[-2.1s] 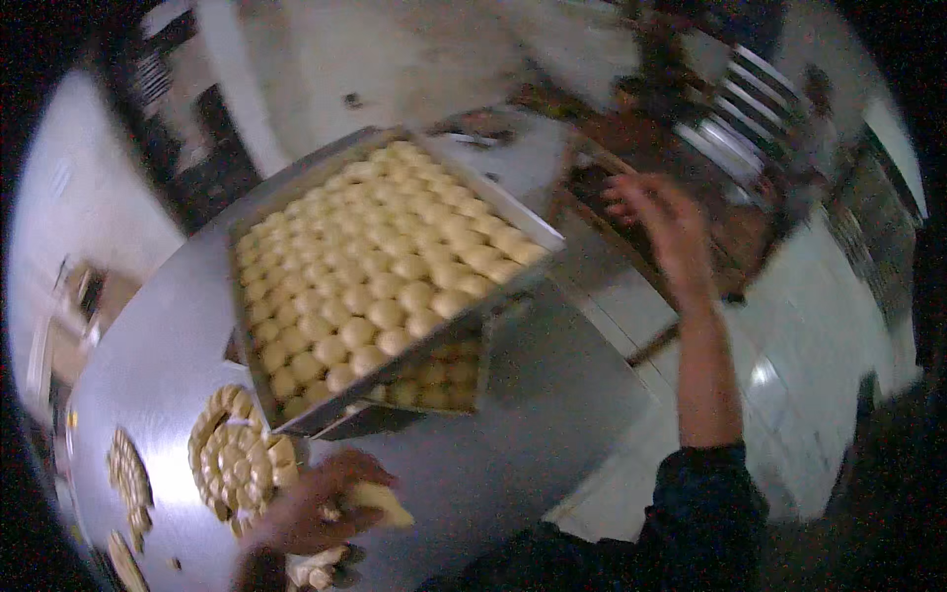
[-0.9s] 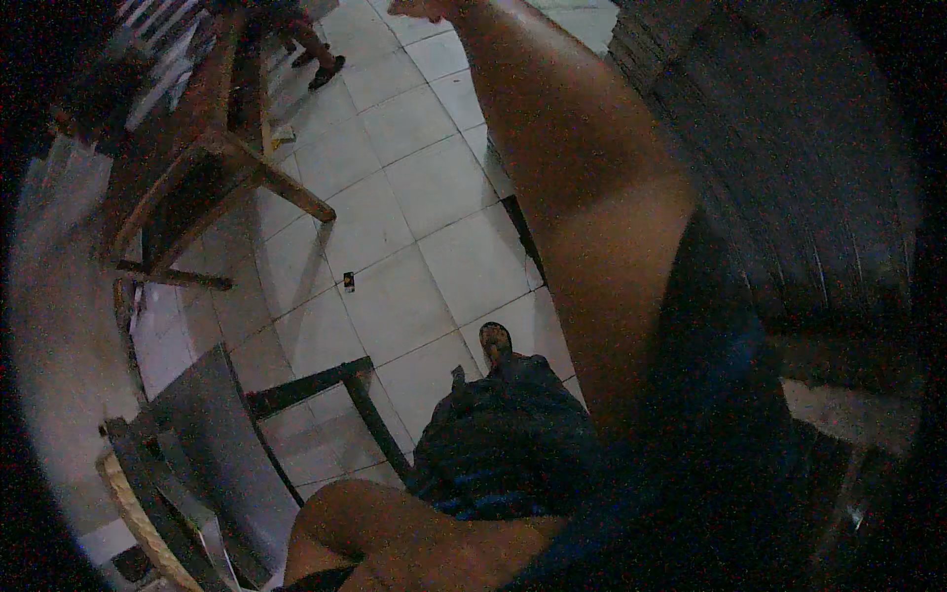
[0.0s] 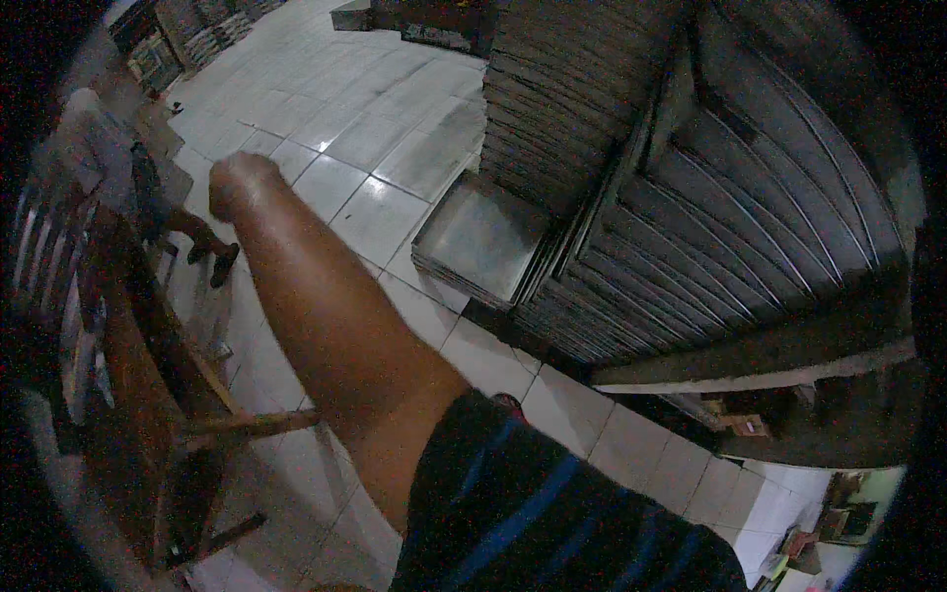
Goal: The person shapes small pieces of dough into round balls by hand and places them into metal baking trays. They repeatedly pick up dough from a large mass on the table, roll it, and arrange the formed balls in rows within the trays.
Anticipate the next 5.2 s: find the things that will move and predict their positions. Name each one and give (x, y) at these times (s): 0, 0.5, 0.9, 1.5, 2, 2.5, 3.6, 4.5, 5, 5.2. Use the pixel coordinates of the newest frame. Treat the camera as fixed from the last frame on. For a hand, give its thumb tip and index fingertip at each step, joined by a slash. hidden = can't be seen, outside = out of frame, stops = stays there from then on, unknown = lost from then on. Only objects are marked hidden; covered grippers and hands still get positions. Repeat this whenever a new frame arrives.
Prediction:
metal baking tray: (481, 237) (481, 237) (478, 236) (501, 195) (435, 212) hidden hidden hidden hidden hidden
left hand: (418, 500)/(417, 463) (369, 333)/(372, 331) (373, 445)/(374, 460) (385, 484)/(392, 481) (560, 511)/(561, 511) (599, 530)/(604, 526) outside outside outside outside
right hand: (232, 184)/(240, 178) (384, 247)/(386, 247) (426, 260)/(434, 257) (451, 257)/(463, 260) (370, 378)/(376, 372) unknown

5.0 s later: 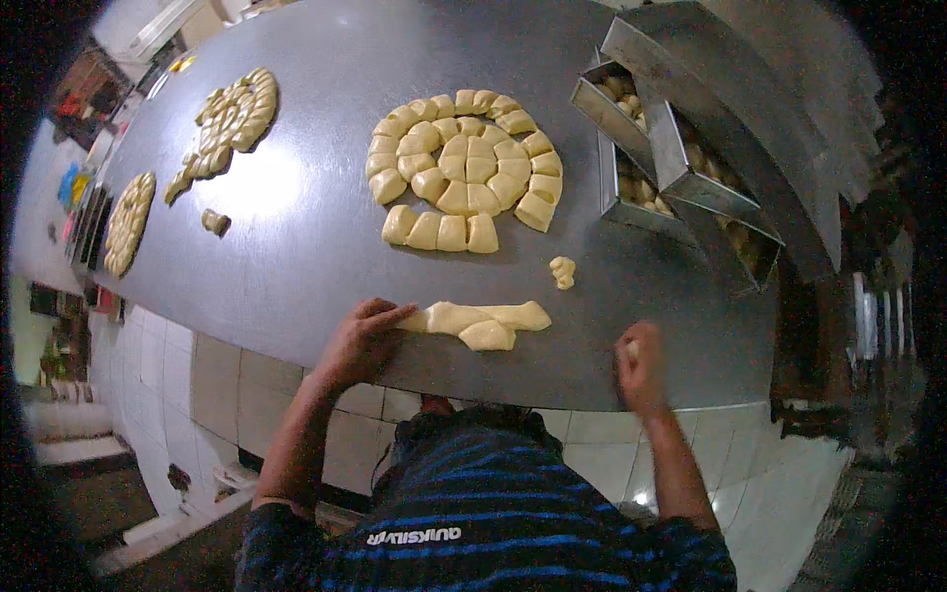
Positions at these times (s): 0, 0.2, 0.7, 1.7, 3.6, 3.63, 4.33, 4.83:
small dough ball: (630, 349) (637, 299) (691, 336) (816, 250) stops
small dough ball: hidden (295, 267) (342, 244) (598, 159) (617, 357) (634, 362) (706, 347) (674, 355)
short strip of dough: (473, 321) (495, 320) (495, 320) (495, 320) (496, 310) (496, 310) (407, 366) (410, 355)
left hand: (390, 335)/(404, 304) (285, 258)/(285, 252) (360, 252)/(356, 238) (682, 195)/(698, 168) (491, 354)/(517, 329) (492, 355)/(517, 327) (370, 385)/(364, 363) (404, 351)/(376, 330)
right hand: (617, 338)/(631, 324) (623, 286)/(637, 285) (679, 317)/(689, 319) (850, 221)/(850, 199) (621, 332)/(637, 320) (632, 331)/(647, 322) (685, 323)/(695, 319) (698, 354)/(704, 337)

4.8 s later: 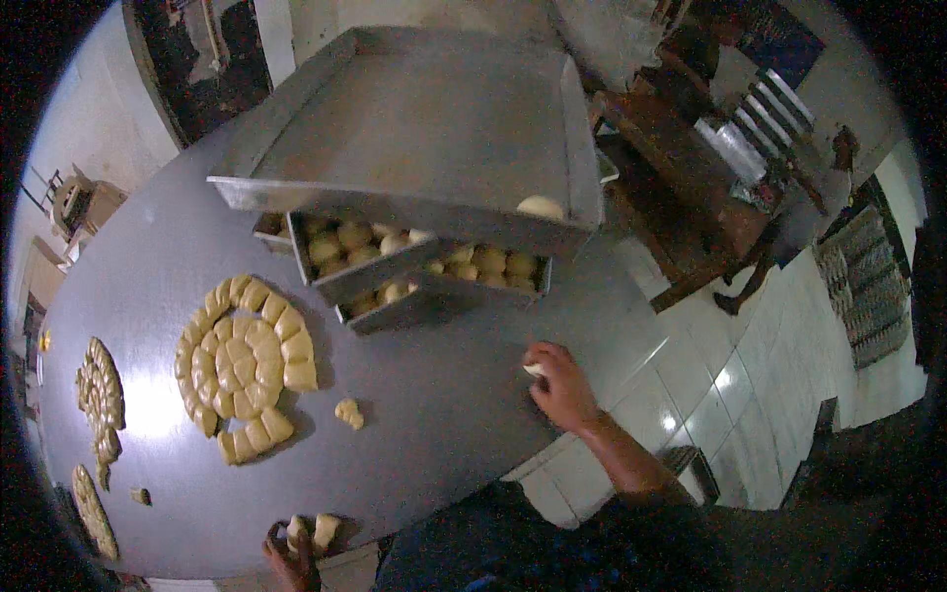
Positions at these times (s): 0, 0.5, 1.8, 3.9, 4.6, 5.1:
small dough ball: (534, 370) (561, 167) (565, 206) (559, 200) stops
small dough ball: hidden hidden hidden (535, 391) (559, 173) (559, 173)
short strip of dough: (312, 533) (316, 525) (274, 495) (346, 482) (326, 488) (210, 510)
left hand: (301, 536)/(278, 529) (288, 513)/(279, 518) (258, 503)/(230, 477) (340, 498)/(323, 484) (331, 498)/(319, 487) (202, 504)/(204, 483)
right hand: (535, 376)/(529, 358) (564, 169)/(541, 146) (555, 192)/(538, 178) (534, 397)/(534, 383) (586, 100)/(581, 72) (499, 448)/(487, 425)

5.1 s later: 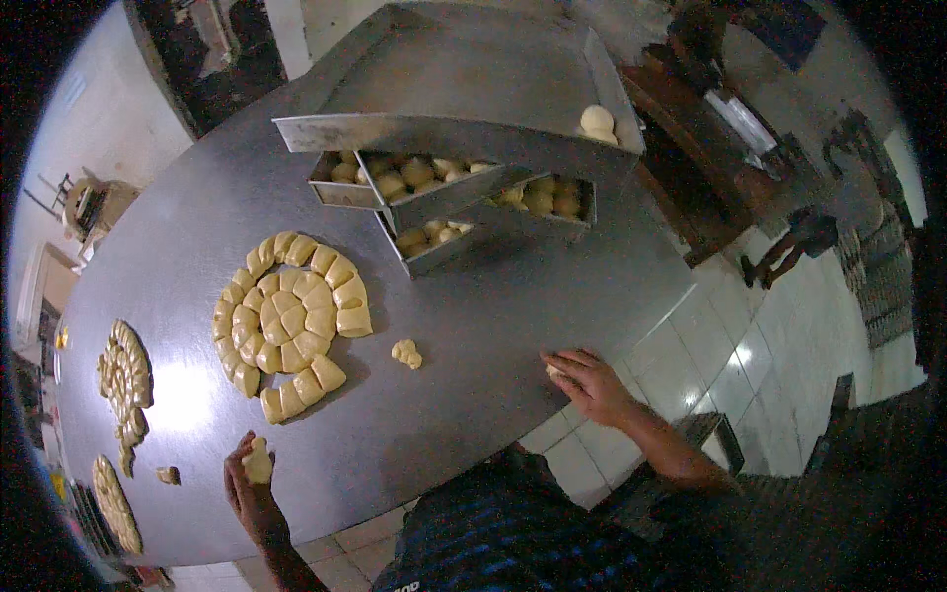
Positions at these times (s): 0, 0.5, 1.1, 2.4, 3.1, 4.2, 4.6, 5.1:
small dough ball: (555, 370) (573, 278) (598, 264) hidden (596, 106) stops
short strip of dough: (257, 463) (286, 458) (354, 405) (569, 331) (589, 301) (593, 91) stops
small dough piece: (169, 475) (169, 475) (169, 475) (169, 475) (191, 477) (347, 430) (474, 378) (533, 359)
left hand: (248, 459)/(249, 439) (304, 449)/(292, 451) (368, 399)/(353, 397) (198, 493)/(194, 490) (194, 467)/(191, 465) (349, 429)/(335, 424) (419, 412)/(462, 383) (350, 464)/(359, 453)
right hand: (556, 381)/(544, 358) (557, 285)/(571, 275) (588, 281)/(595, 273) (551, 333)/(552, 320) (568, 300)/(578, 292) (596, 48)/(588, 41) (471, 395)/(449, 370) (512, 355)/(519, 334)

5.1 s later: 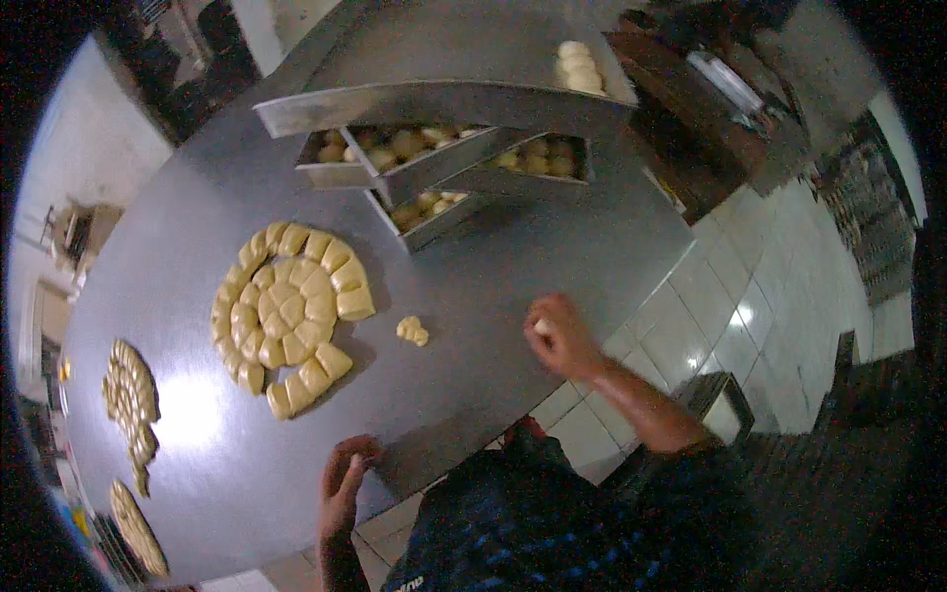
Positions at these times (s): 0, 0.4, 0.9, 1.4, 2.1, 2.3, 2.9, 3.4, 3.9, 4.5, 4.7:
small dough piece: (543, 327) (594, 257) (598, 257) (580, 43) hidden hidden hidden hidden hidden hidden hidden
row of cut dough pieces: (142, 474) (142, 474) (142, 474) (142, 474) (142, 474) (142, 474) (133, 441) (183, 463) (416, 404) (344, 454) (329, 460)
small dough ball: hidden hidden hidden hidden hidden hidden hidden hidden (545, 306) (591, 294) (575, 280)
left hand: (364, 454)/(372, 441) (443, 417)/(442, 404) (506, 342)/(506, 324) (514, 352)/(511, 323) (185, 483)/(183, 481) (169, 510)/(167, 514) (138, 431)/(128, 438) (182, 478)/(168, 447) (404, 409)/(390, 394) (294, 469)/(277, 459) (390, 436)/(383, 421)
right hand: (520, 325)/(526, 303) (572, 270)/(579, 262) (589, 270)/(588, 254) (564, 27)/(557, 19) (333, 502)/(304, 494) (313, 505)/(282, 486) (316, 511)/(289, 492) (258, 447)/(249, 415) (540, 317)/(536, 300) (580, 287)/(581, 276) (563, 252)/(573, 244)

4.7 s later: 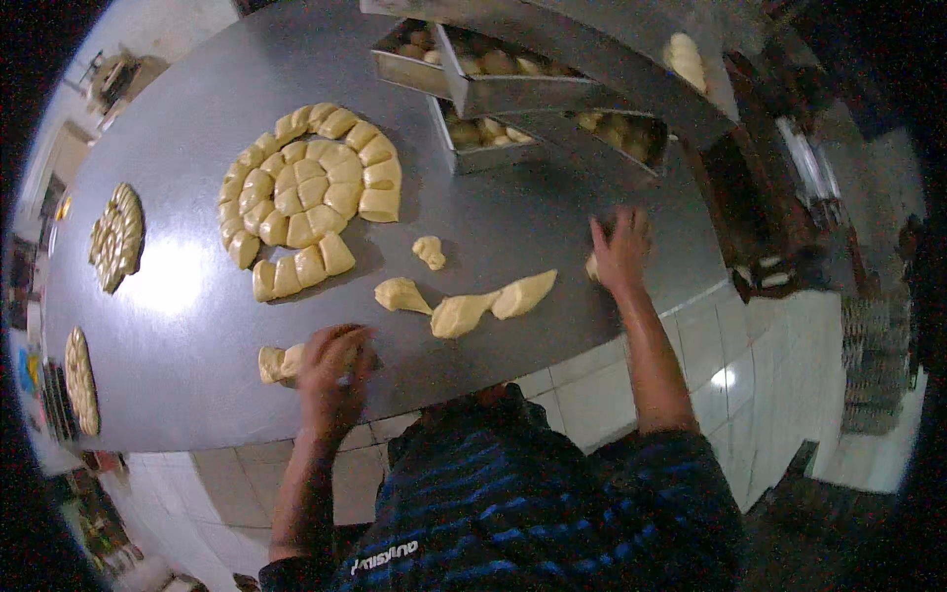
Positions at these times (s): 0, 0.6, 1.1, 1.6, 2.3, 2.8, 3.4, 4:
small dough ball: (596, 265) (634, 248) (621, 253) (684, 21) (683, 33) stops
stretched dough piece: (462, 314) (514, 301) (504, 246) (471, 304) (451, 319) (434, 319) (508, 278) (471, 328)
small dough ball: (524, 295) hidden hidden hidden (585, 294) (638, 231) (658, 237) (703, 8)
left hand: (365, 355)/(363, 337) (510, 317)/(534, 296) (544, 238)/(528, 225) (512, 301)/(493, 283) (491, 326)/(493, 302) (454, 321)/(461, 300) (533, 288)/(519, 258) (507, 313)/(494, 315)
right hand: (596, 232)/(609, 228) (620, 243)/(635, 230) (620, 256)/(621, 235) (676, 14)/outside (576, 305)/(573, 278) (628, 235)/(640, 231) (641, 246)/(644, 233) (702, 3)/outside

